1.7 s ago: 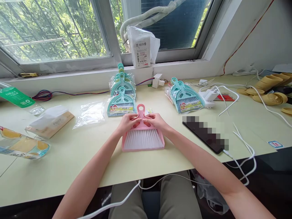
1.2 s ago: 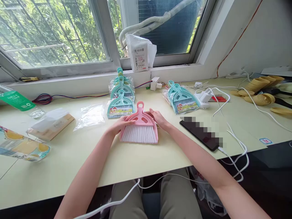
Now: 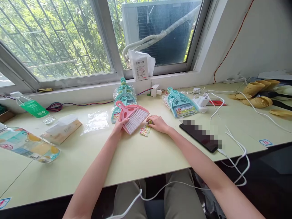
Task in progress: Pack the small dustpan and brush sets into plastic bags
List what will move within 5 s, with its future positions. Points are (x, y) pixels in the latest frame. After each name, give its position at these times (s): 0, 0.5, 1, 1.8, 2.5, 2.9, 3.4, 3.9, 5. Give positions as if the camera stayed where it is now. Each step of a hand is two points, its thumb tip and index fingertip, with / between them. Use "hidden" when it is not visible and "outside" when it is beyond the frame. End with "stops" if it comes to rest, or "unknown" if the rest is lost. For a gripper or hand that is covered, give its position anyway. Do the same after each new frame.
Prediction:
pink dustpan and brush set: (133, 116) (141, 116) (142, 117) (139, 113) (145, 111) (145, 113) (148, 109) (141, 118) (139, 118)
colorful label card: (146, 129) (145, 125) (145, 126) (145, 118) (149, 115) (149, 116) (153, 113) (149, 119) (146, 120)
clear plastic bag: (95, 122) (95, 122) (95, 122) (95, 122) (95, 120) (92, 119) (118, 118) (113, 121) (121, 109)
left hand: (129, 119)/(128, 114) (138, 120)/(137, 113) (142, 124)/(140, 113) (139, 121)/(134, 110) (108, 120)/(103, 119) (99, 120)/(99, 119) (125, 115)/(130, 121) (128, 123)/(123, 113) (127, 117)/(130, 112)
right hand: (147, 124)/(147, 122) (145, 122)/(146, 120) (145, 121)/(146, 119) (144, 118)/(144, 117) (150, 117)/(150, 115) (149, 117)/(150, 116) (152, 114)/(153, 113) (149, 120)/(148, 118) (146, 122)/(145, 120)

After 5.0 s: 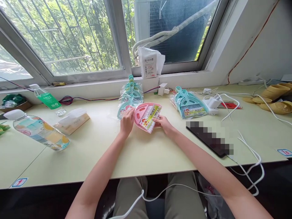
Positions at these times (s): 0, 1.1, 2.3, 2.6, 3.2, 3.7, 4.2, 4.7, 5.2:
pink dustpan and brush set: (145, 116) (149, 109) (145, 111) (144, 115) (149, 110) stops
colorful label card: (152, 118) (155, 114) (152, 115) (152, 117) (155, 113) (155, 114) (153, 114) (157, 112) (154, 111)
clear plastic bag: (128, 105) (131, 99) (124, 97) (117, 99) (135, 101) (142, 104) (145, 110) (150, 110) (149, 110)
left hand: (134, 114)/(136, 109) (138, 113)/(140, 105) (122, 107)/(123, 103) (116, 106)/(115, 102) (139, 115)/(135, 105) (142, 115)/(146, 113) (137, 111)/(144, 111) (145, 117)/(146, 114) (145, 116)/(141, 111)
right hand: (152, 119)/(152, 118) (153, 116)/(154, 114) (152, 117)/(151, 115) (152, 119)/(151, 117) (154, 116)/(154, 114) (155, 116)/(154, 114) (154, 117)/(155, 118) (159, 116)/(160, 116) (156, 115)/(157, 117)

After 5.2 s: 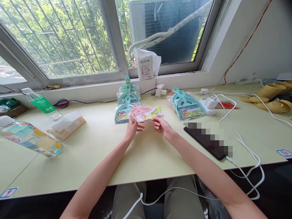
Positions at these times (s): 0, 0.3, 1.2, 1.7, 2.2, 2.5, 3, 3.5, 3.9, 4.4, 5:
left hand: (141, 118)/(138, 114) (142, 121)/(138, 114) (137, 119)/(141, 115) (131, 113)/(142, 118) (140, 122)/(142, 122) (142, 124)/(145, 123) (142, 120)/(148, 122) (141, 119)/(148, 125) (142, 120)/(147, 127) (142, 122)/(145, 128) (141, 119)/(147, 121)
right hand: (153, 117)/(154, 120) (150, 120)/(153, 123) (152, 118)/(155, 120) (154, 118)/(156, 120) (154, 119)/(156, 120) (155, 119)/(157, 116) (154, 119)/(158, 112) (155, 119)/(158, 111) (156, 120)/(158, 112) stops

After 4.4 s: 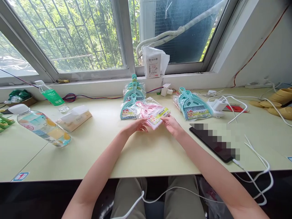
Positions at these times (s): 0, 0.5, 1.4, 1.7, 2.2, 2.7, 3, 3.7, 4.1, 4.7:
pink dustpan and brush set: (153, 113) (154, 114) (151, 113) (153, 111) (152, 110) (154, 109) (154, 109) (155, 105) (152, 107) (144, 109)
colorful label card: (159, 116) (159, 116) (157, 116) (159, 115) (157, 115) (158, 115) (158, 116) (159, 111) (156, 113) (146, 113)
clear plastic bag: (152, 112) (153, 113) (151, 112) (153, 110) (152, 110) (154, 110) (154, 111) (156, 107) (153, 110) (145, 111)
left hand: (148, 119)/(150, 125) (147, 116)/(152, 119) (143, 113)/(146, 113) (150, 117)/(152, 116) (151, 120)/(150, 114) (151, 121)/(150, 114) (151, 121)/(150, 114) (147, 114)/(150, 110) (147, 118)/(145, 110) (135, 114)/(136, 110)
right hand: (160, 118)/(162, 110) (160, 118)/(162, 112) (159, 116)/(160, 112) (160, 115)/(162, 109) (158, 117)/(161, 111) (164, 111)/(166, 110) (165, 109)/(165, 109) (162, 112)/(165, 107) stops

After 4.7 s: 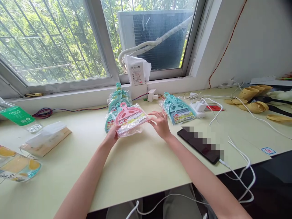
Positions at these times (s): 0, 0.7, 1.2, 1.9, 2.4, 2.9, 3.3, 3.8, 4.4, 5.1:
pink dustpan and brush set: (130, 119) (136, 117) (138, 117) (155, 117) (202, 110) (182, 114) (179, 120) (179, 120) (176, 111) (180, 116)
colorful label card: (133, 123) (140, 123) (141, 122) (157, 122) (206, 117) (184, 120) (183, 127) (183, 127) (179, 118) (184, 122)
clear plastic bag: (131, 121) (137, 119) (139, 118) (155, 118) (203, 111) (183, 116) (180, 122) (180, 121) (177, 112) (181, 117)
teal dustpan: (112, 121) (112, 121) (112, 121) (112, 121) (112, 121) (112, 121) (112, 121) (112, 121) (117, 120) (125, 126)
teal hand brush: (113, 119) (113, 119) (113, 119) (113, 119) (113, 119) (113, 119) (113, 119) (113, 119) (117, 118) (125, 124)
colorful label card: (111, 126) (111, 126) (111, 126) (111, 126) (111, 126) (111, 126) (111, 126) (111, 126) (119, 127) (131, 131)
clear plastic bag: (111, 123) (111, 123) (111, 123) (111, 123) (111, 123) (111, 123) (111, 123) (111, 123) (117, 122) (126, 128)
left hand: (121, 125)/(122, 121) (134, 128)/(132, 121) (133, 132)/(131, 117) (136, 133)/(133, 119) (122, 131)/(127, 125) (121, 128)/(124, 129) (121, 128)/(124, 129) (122, 128)/(125, 129) (123, 128)/(126, 128) (132, 131)/(135, 132)
right hand: (149, 121)/(146, 121) (155, 117)/(152, 117) (154, 118)/(153, 113) (166, 121)/(165, 116) (214, 116)/(216, 111) (193, 117)/(199, 109) (186, 121)/(183, 116) (189, 129)/(186, 126) (183, 116)/(183, 117) (152, 123)/(152, 128)

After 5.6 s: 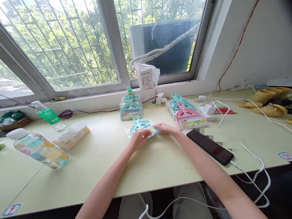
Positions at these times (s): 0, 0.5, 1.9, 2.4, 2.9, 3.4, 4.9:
teal dustpan: (142, 128) (145, 122) (149, 123) (149, 122) (148, 122) (144, 129) (136, 130)
teal hand brush: (141, 126) (144, 119) (147, 122) (148, 121) (147, 121) (144, 130) hidden
colorful label card: (151, 131) (148, 128) (154, 127) (154, 125) (153, 125) (166, 111) (159, 117)
clear plastic bag: (143, 129) (146, 125) (147, 126) (94, 114) (98, 126) stops
left hand: (149, 134)/(154, 135) (130, 119)/(129, 117) (125, 121)/(131, 123) (96, 132)/(92, 129) (141, 123)/(139, 118) (136, 122)/(138, 124) (129, 123)/(130, 128)
right hand: (152, 126)/(157, 130) (157, 119)/(156, 122) (155, 124)/(158, 120) (155, 124)/(158, 120) (154, 124)/(155, 121) (166, 118)/(167, 112) unknown

